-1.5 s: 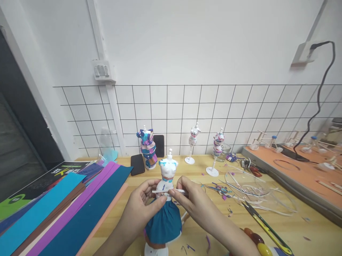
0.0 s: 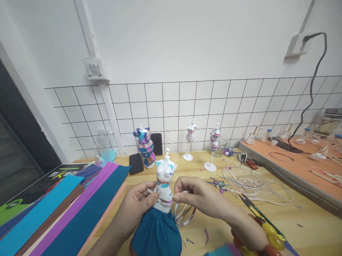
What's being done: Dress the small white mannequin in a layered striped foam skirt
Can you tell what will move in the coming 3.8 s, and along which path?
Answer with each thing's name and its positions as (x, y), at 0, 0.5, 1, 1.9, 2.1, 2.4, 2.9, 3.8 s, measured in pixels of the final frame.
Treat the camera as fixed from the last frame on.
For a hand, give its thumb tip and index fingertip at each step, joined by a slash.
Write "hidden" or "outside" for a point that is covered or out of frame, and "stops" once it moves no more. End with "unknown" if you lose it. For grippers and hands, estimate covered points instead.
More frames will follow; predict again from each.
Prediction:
small white mannequin with teal skirt: (161, 210) (164, 214) (165, 222) (166, 201) (167, 200) (166, 204) (161, 201) (160, 192)
thin tape roll with loose white strip: (185, 212) (187, 224) (185, 235) (185, 213) (186, 212) (186, 215) (180, 215) (183, 202)
left hand: (160, 191)/(163, 185) (161, 196)/(168, 192) (164, 203)/(159, 200) (170, 211)/(167, 220) (185, 239)/(185, 244) (166, 202)/(161, 205) (166, 197)/(164, 191) (164, 190)/(161, 181)
right hand: (172, 197)/(177, 200) (174, 209)/(170, 191) (175, 217)/(172, 211) (172, 190)/(172, 189) (172, 189)/(172, 189) (171, 192)/(171, 190) (167, 194)/(165, 188) (173, 185)/(174, 194)

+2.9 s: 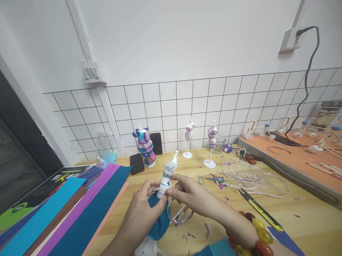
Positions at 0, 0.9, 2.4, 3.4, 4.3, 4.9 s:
small white mannequin with teal skirt: (161, 198) (159, 189) (165, 196) (167, 193) (163, 199) (159, 195)
thin tape roll with loose white strip: (179, 210) (181, 198) (187, 208) (188, 205) (183, 210) (180, 211)
left hand: (165, 194)/(164, 188) (163, 187)/(160, 179) (164, 188)/(166, 185) (176, 210)/(169, 214) (165, 195)/(160, 192) (162, 190)/(155, 188)
right hand: (166, 191)/(164, 186) (171, 182)/(173, 191) (172, 189)/(169, 191) (173, 186)/(171, 191) (178, 195)/(185, 209) (184, 202)/(180, 208)

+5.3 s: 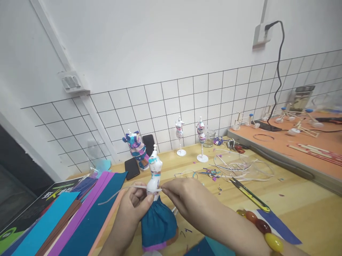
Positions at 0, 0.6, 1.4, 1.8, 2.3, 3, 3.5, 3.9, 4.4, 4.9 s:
small white mannequin with teal skirt: (154, 200) (154, 198) (155, 200) (156, 198) (160, 188) (159, 194) (151, 196) (148, 195) (145, 194) (143, 192)
thin tape roll with loose white strip: (174, 209) (176, 206) (174, 201) (176, 202) (177, 199) (178, 202) (171, 210) (168, 210) (156, 197) (156, 196)
left hand: (154, 191)/(149, 188) (152, 188)/(150, 185) (152, 191)/(153, 183) (148, 188)/(153, 181) (145, 191)/(152, 194) (155, 188)/(151, 176) (153, 193)/(148, 182) (150, 193)/(147, 183) (147, 194)/(146, 184) (146, 188)/(140, 181)
right hand: (163, 191)/(163, 205) (166, 184)/(167, 189) (162, 187)/(161, 196) (162, 186)/(160, 190) (165, 178)/(166, 179) (163, 184)/(161, 183) (160, 187)/(157, 184) (160, 188)/(157, 177) (155, 203)/(161, 213) (158, 202)/(161, 211)

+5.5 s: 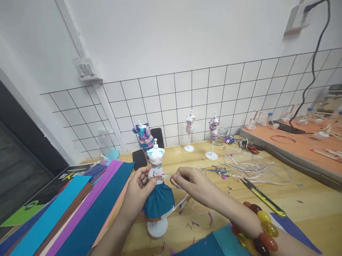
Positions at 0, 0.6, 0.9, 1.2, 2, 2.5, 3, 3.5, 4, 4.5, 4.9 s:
small white mannequin with teal skirt: (157, 185) (156, 188) (157, 193) (158, 195) (155, 195) (146, 182) (154, 182) (153, 182) (148, 182) stops
thin tape roll with loose white strip: (177, 182) (178, 184) (176, 186) (176, 188) (176, 190) (163, 205) (157, 215) stops
yellow and black thread snips: (262, 197) (262, 197) (262, 197) (262, 197) (262, 197) (262, 197) (249, 194) (234, 191) (217, 187) (169, 191) (161, 190)
left hand: (158, 175)/(154, 169) (158, 176)/(157, 168) (159, 183)/(162, 177) (157, 186)/(159, 180) (160, 181)/(159, 178) (148, 185)/(158, 174) (151, 186)/(159, 182) (151, 186)/(158, 184) (148, 185)/(156, 183) (146, 186)/(155, 183) (145, 187)/(156, 177)
right hand: (175, 176)/(183, 187) (180, 176)/(186, 187) (179, 179)/(185, 189) (178, 181)/(185, 190) (181, 182)/(187, 190) (172, 205)/(179, 211) (189, 186)/(191, 192) unknown

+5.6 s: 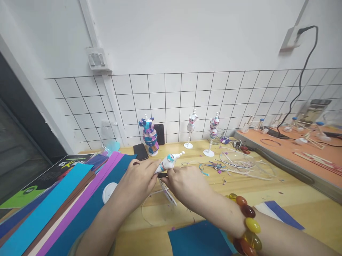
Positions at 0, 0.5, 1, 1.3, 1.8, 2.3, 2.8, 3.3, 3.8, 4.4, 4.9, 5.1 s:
small white mannequin with teal skirt: (159, 169) (160, 167) (147, 174) (153, 176) (162, 170) (173, 173) (181, 177) (196, 173) (194, 173) (191, 180) stops
yellow and black thread snips: (165, 176) (167, 177) (188, 160) (193, 165) (222, 163) stops
teal multicolour striped skirt piece: (224, 238) (224, 238) (224, 238) (224, 238) (224, 238) (241, 222) (230, 217) (238, 185) (228, 180) (219, 182) (219, 185) (216, 186)
left hand: (155, 173)/(162, 170) (155, 172)/(165, 166) (154, 161)/(152, 147) (160, 164)/(155, 150) (165, 160)/(158, 148) (174, 169)/(170, 159) (185, 171)/(182, 162) (197, 160)/(187, 147) (198, 162)/(189, 148) (194, 166)/(191, 152) (192, 160)/(191, 149) (193, 154)/(191, 149)
right hand: (164, 177)/(173, 180) (169, 178)/(174, 185) (183, 160)/(191, 165) (190, 165)/(194, 168) (192, 189)/(192, 189) (202, 239)/(195, 233) (210, 197)/(208, 198) (220, 160)/(221, 167) (217, 172)/(215, 173) (213, 166)/(214, 176) (212, 169)/(213, 178) (211, 171)/(217, 181)

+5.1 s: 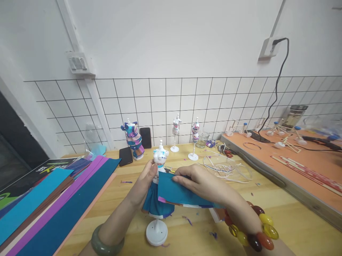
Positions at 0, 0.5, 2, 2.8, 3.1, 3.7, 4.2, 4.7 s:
small white mannequin with teal skirt: (156, 188) (155, 189) (168, 198) (155, 182) (148, 177) (157, 187) stops
teal multicolour striped skirt piece: (184, 193) (184, 193) (193, 188) (184, 197) (178, 184) (187, 194) (186, 202) (187, 206)
left hand: (158, 162)/(163, 155) (166, 170)/(165, 155) (178, 192)/(178, 176) (163, 170)/(159, 157) (155, 163)/(148, 150) (163, 175)/(163, 161) (164, 176)/(166, 161) (164, 174)/(167, 161)
right hand: (175, 179)/(182, 188) (175, 179)/(179, 187) (186, 154)/(186, 164) (169, 174)/(169, 177) (177, 166)/(176, 167) (173, 179)/(174, 172) (167, 183)/(170, 190) (168, 183)/(166, 188)

